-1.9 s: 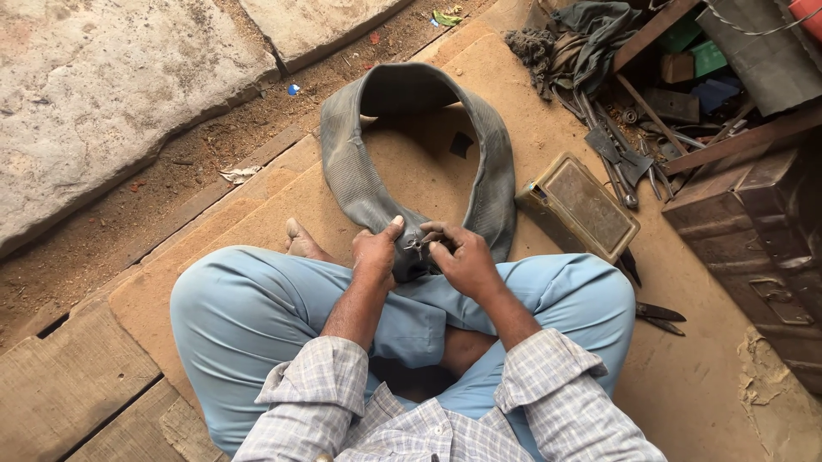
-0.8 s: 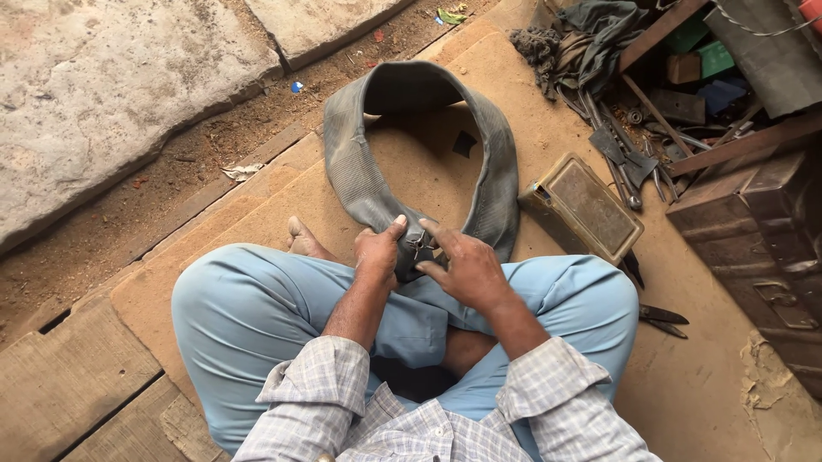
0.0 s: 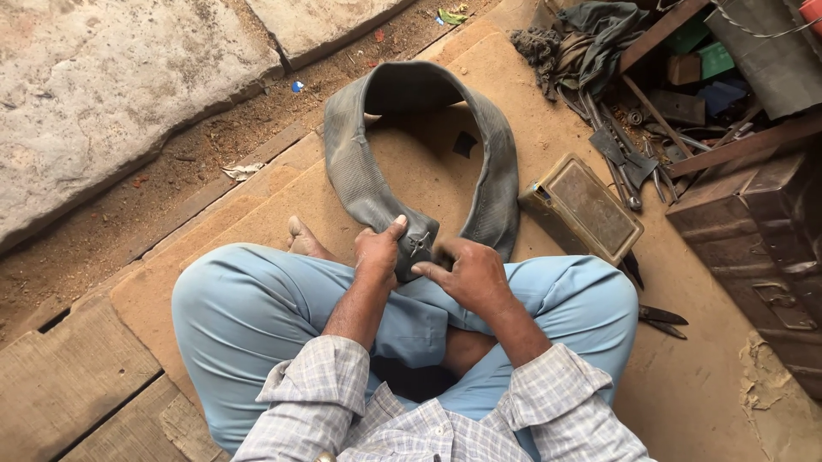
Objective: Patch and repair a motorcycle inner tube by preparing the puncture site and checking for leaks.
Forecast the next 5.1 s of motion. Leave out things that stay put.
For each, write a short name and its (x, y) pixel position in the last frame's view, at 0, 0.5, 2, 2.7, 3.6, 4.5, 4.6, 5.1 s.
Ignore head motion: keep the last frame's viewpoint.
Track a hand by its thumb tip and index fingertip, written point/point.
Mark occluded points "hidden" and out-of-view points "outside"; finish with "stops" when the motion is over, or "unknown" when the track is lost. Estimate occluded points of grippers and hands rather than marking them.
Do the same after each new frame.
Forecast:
small metal valve key: (419, 243) (421, 245) (420, 241) (426, 238) (426, 237) (439, 238) hidden hidden
left hand: (401, 218)/(395, 224) (401, 217)/(396, 223) (402, 218)/(396, 226) (403, 217)/(396, 226) (415, 227)/(404, 236) (421, 237)/(417, 238) (419, 235)/(417, 234) (409, 241)/(406, 243)
right hand: (413, 275)/(439, 253) (413, 283)/(442, 279) (412, 279)/(438, 246) (406, 246)/(433, 244) (425, 243)/(435, 231) (420, 242)/(451, 241) (418, 241)/(449, 242) (427, 265)/(425, 228)

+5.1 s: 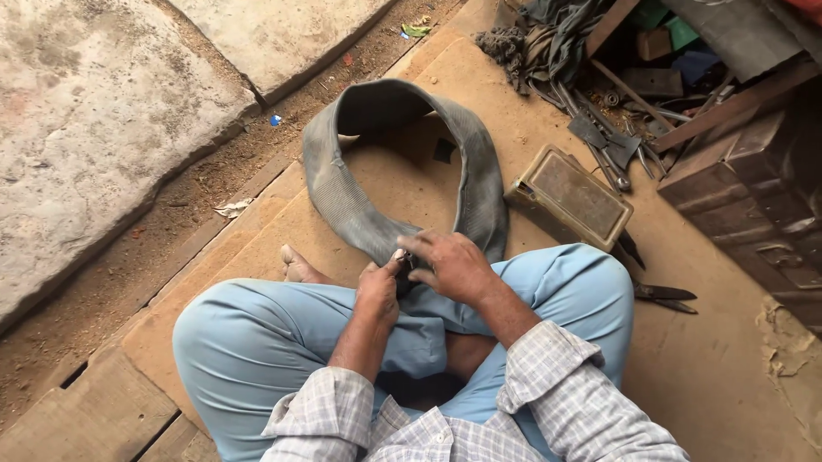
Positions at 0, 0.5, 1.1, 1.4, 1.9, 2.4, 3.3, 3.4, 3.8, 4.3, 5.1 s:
small metal valve key: hidden hidden (402, 251) (400, 256) (402, 254) (415, 252) hidden hidden hidden (418, 248) (420, 246)
left hand: (398, 255)/(396, 257) (401, 250)/(401, 252) (374, 239)/(386, 247) (379, 242)/(388, 246) (384, 239)/(393, 242) (407, 247)/(407, 249) stops
right hand: (413, 277)/(406, 241) (400, 253)/(426, 249) (406, 269)/(400, 234) (389, 266)/(414, 258) (399, 276)/(403, 236) (413, 265)/(423, 248) (427, 257)/(415, 245) (431, 263)/(412, 254) (434, 266)/(414, 249) (430, 272)/(415, 260) (416, 258)/(422, 244)

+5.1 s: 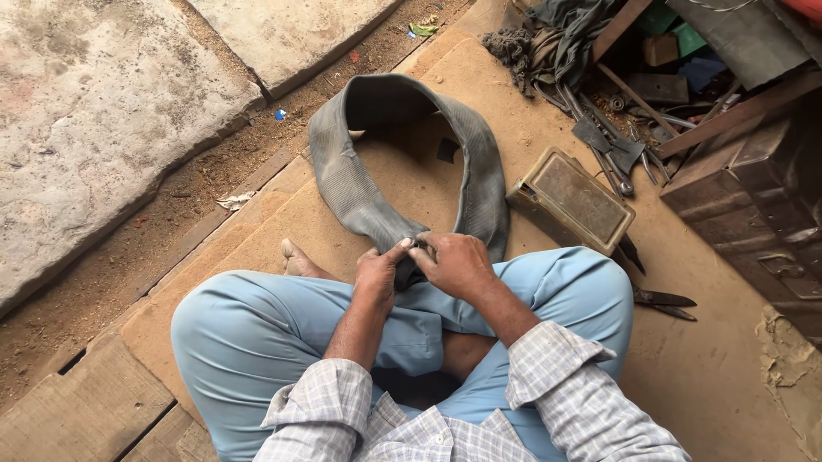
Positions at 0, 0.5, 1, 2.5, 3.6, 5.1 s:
grey rubber inner tube: (365, 216) (364, 216) (365, 217) (355, 208) (360, 197) (362, 198)
yellowish plastic box with hinged lid: (573, 203) (573, 203) (573, 203) (572, 197) (586, 181) (586, 181)
black patterned patch sheet: hidden hidden hidden hidden (552, 183) (603, 155)
left hand: (404, 240)/(399, 247) (401, 243)/(398, 246) (386, 232)/(399, 241) (384, 230)/(390, 235) (379, 231)/(390, 241) (383, 226)/(390, 234)
right hand: (414, 254)/(420, 240) (408, 256)/(408, 241) (418, 249)/(410, 226) (579, 216)/(576, 203) (582, 186)/(581, 183) (551, 187)/(538, 182)

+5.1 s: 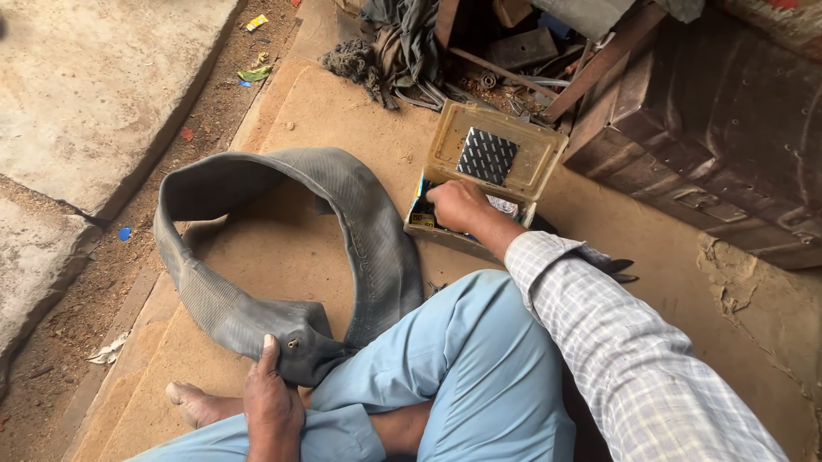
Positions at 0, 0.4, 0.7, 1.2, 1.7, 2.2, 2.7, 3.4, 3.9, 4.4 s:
grey rubber inner tube: (231, 316) (228, 313) (230, 316) (229, 316) (226, 315) (230, 315) (231, 329) (231, 336) (231, 329) (227, 324)
small silver valve nut: hidden hidden hidden hidden hidden hidden hidden (283, 357) (299, 344) (295, 345)
right hand: (446, 206)/(432, 203) (463, 204)/(443, 199) (458, 211)/(440, 201) (441, 209)/(440, 195) (446, 194)/(436, 189) (440, 194)/(439, 188) (294, 339)/(294, 331) (286, 366)/(277, 352) (309, 354)/(296, 335) (441, 197)/(439, 189)

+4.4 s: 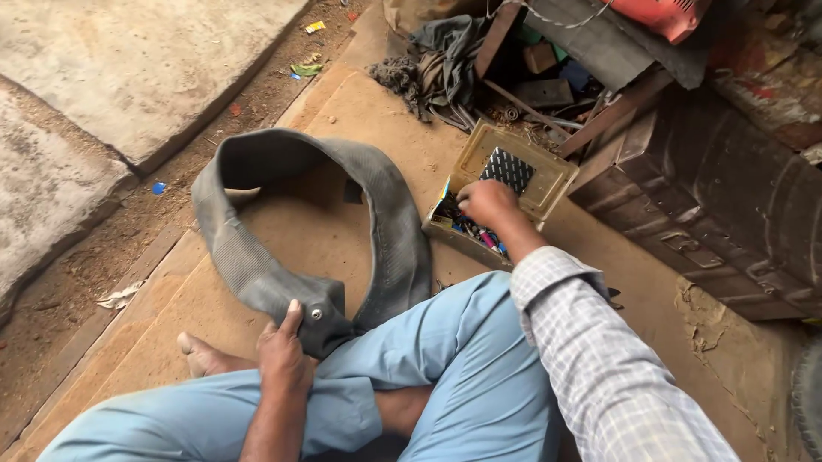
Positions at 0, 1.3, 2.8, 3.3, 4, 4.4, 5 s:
grey rubber inner tube: (258, 282) (257, 284) (263, 290) (262, 286) (259, 288) (242, 295) (251, 296)
small silver valve nut: (316, 313) (315, 311) (300, 331) (296, 333) (299, 331) (303, 330) (308, 329)
right hand: (462, 206)/(461, 199) (446, 198)/(444, 190) (299, 350)/(308, 324) (292, 349)/(309, 333) (302, 351)/(313, 327) (308, 348)/(299, 325) (304, 335)/(320, 324)

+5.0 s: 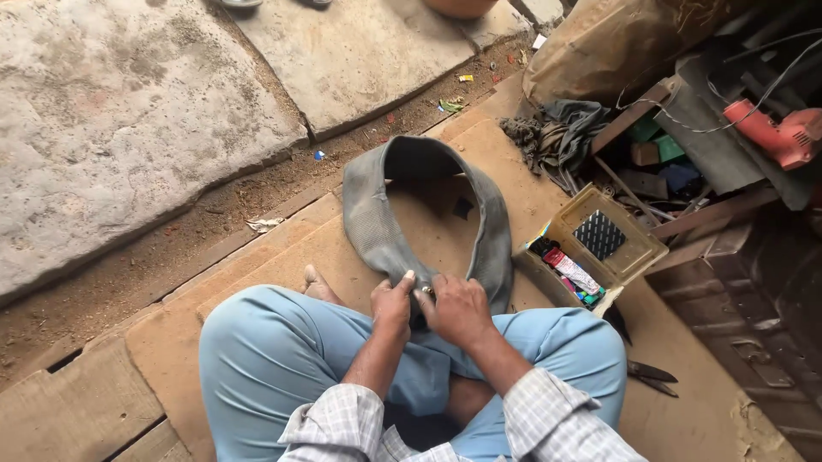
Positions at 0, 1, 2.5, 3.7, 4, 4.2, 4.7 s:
grey rubber inner tube: (383, 252) (382, 252) (383, 243) (389, 244) (393, 239) (392, 236) (397, 233)
red and white glue tube: (570, 269) (570, 269) (570, 269) (570, 269) (570, 269) (577, 267) (600, 245)
right hand: (421, 293)/(435, 290) (417, 292)/(430, 290) (420, 297)/(434, 288) (579, 264)/(584, 262) (601, 290)/(603, 277) (595, 287)/(592, 277) (619, 256)/(627, 248)

